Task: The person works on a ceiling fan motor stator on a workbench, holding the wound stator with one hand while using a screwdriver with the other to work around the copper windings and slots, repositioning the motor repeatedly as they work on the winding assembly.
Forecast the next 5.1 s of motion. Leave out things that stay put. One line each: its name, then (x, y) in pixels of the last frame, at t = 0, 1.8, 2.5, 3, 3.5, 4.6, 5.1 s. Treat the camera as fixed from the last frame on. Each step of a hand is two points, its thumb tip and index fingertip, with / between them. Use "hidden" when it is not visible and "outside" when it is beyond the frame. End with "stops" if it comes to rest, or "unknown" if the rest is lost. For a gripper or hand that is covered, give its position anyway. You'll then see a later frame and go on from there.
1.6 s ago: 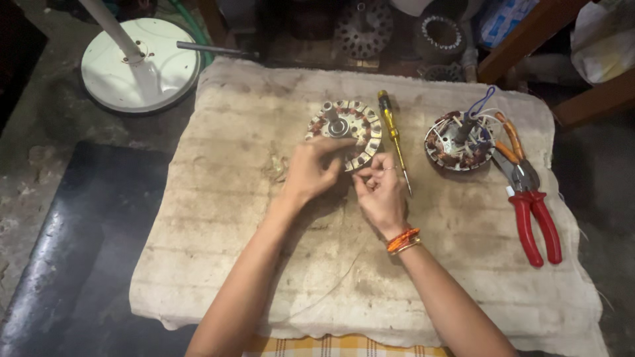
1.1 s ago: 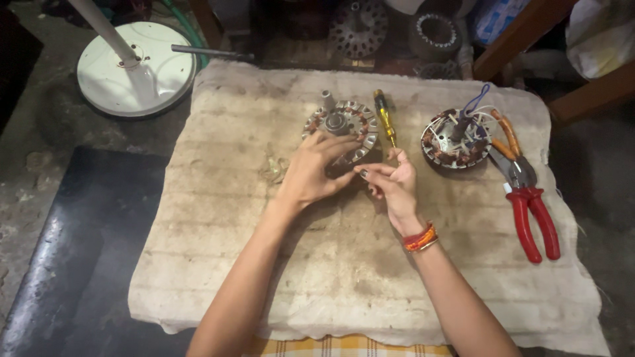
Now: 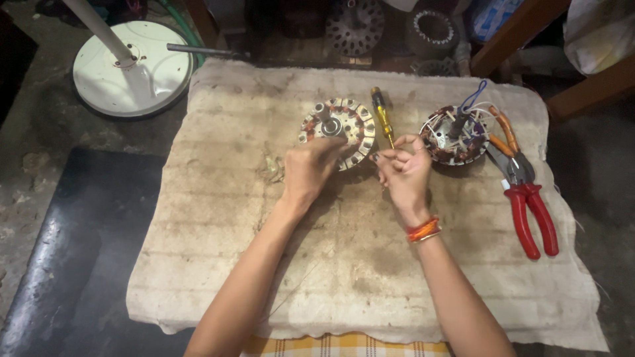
thin copper wire strand: (375, 156) hidden (369, 161) (371, 162) (369, 160) (357, 178) (359, 179)
left hand: (341, 149)/(342, 138) (342, 151)/(344, 139) (344, 149)/(344, 137) (346, 149)/(344, 138) (341, 146)/(346, 136) (339, 177)/(355, 132) (357, 168)/(353, 134)
right hand: (379, 158)/(393, 143) outside (375, 161)/(383, 153) (373, 161)/(379, 161) (372, 162)/(372, 163) (363, 179)/(375, 163) (361, 182)/(379, 154)

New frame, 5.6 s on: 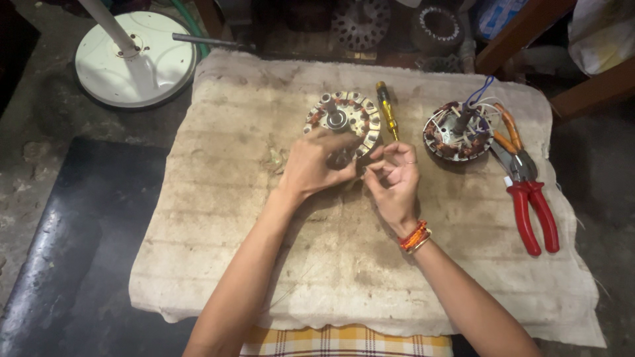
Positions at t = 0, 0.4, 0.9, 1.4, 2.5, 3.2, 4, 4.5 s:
thin copper wire strand: (363, 173) (350, 182) (357, 174) (356, 172) (330, 195) (386, 169) (381, 154) (373, 163)
left hand: (354, 163)/(356, 136) (347, 149)/(350, 137) (350, 160)/(353, 138) (350, 163)/(350, 139) (337, 138)/(341, 128) (340, 138)/(343, 129) (343, 147)/(348, 137) (343, 144)/(349, 136)
right hand: (366, 172)/(384, 147) (358, 178)/(373, 147) (359, 179)/(365, 158) (356, 177)/(361, 159) (338, 195)/(341, 178) (393, 166)/(393, 147) (386, 156)/(398, 136) (377, 164)/(379, 146)

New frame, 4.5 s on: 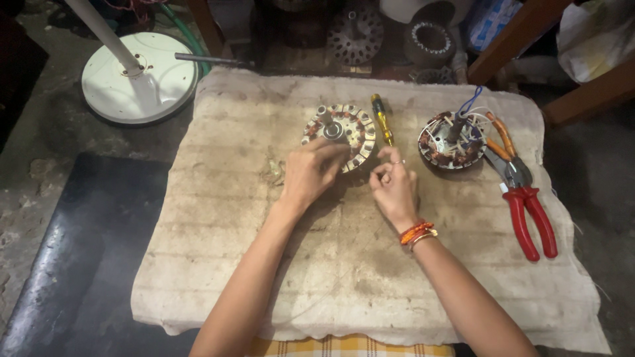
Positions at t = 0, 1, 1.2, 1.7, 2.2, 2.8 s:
thin copper wire strand: (372, 173) (364, 181) (364, 181) (371, 180) (381, 176) (398, 156)
left hand: (342, 155)/(347, 147) (335, 168)/(346, 139) (349, 175)/(349, 141) (353, 165)/(347, 145) (342, 150)/(342, 142) (345, 153)/(344, 144)
right hand: (375, 173)/(377, 155) (368, 178)/(379, 158) (371, 177)/(379, 157) (380, 175)/(384, 154) (385, 180)/(377, 161) (400, 156)/(408, 135)

